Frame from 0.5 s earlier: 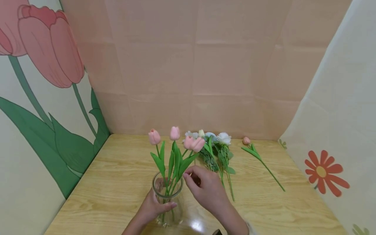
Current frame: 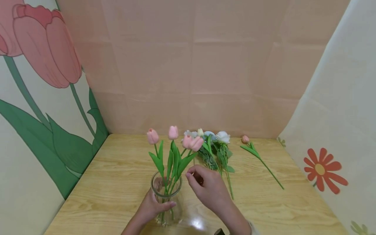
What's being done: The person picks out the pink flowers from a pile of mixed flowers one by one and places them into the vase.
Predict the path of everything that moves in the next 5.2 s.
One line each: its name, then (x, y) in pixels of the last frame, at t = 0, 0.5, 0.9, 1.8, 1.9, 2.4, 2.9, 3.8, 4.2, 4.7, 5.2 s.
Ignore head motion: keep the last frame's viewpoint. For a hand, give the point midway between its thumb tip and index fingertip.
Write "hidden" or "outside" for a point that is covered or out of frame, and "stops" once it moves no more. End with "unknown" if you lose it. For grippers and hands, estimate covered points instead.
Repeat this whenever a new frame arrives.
right hand: (196, 176) (203, 176) (208, 174) (220, 169) (222, 168) (237, 168) (244, 169) (252, 168) (256, 169) (260, 169) (263, 169)

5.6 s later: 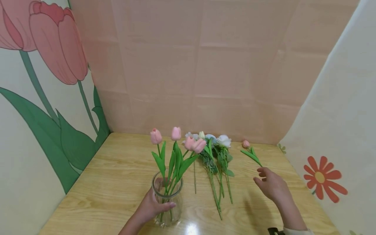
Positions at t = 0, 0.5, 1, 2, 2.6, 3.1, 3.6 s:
right hand: (265, 173) (266, 173) (268, 173) (272, 175) (274, 174) stops

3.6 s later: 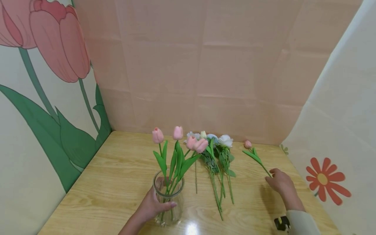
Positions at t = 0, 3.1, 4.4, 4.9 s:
right hand: (279, 174) (281, 179) (267, 183) (262, 183)

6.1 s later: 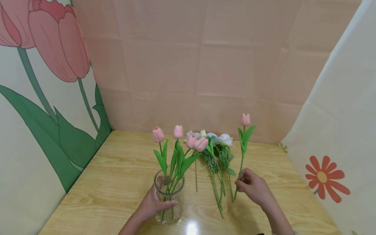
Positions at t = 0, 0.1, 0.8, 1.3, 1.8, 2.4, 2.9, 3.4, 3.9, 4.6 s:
pink tulip: (243, 153) (242, 153) (237, 152) (231, 152) (227, 151) (222, 145) (210, 142) (197, 139) (193, 140) (191, 149)
right hand: (246, 181) (245, 181) (237, 181) (230, 182) (221, 183) (214, 180) (203, 174) (197, 172) (192, 171) (190, 177)

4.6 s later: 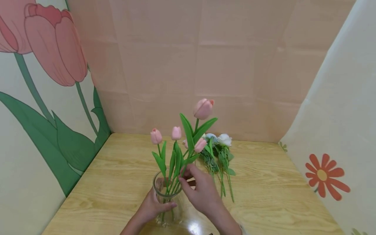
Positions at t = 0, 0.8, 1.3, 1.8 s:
pink tulip: (190, 150) (170, 179) stops
right hand: (189, 178) (187, 179) (192, 181) (203, 181)

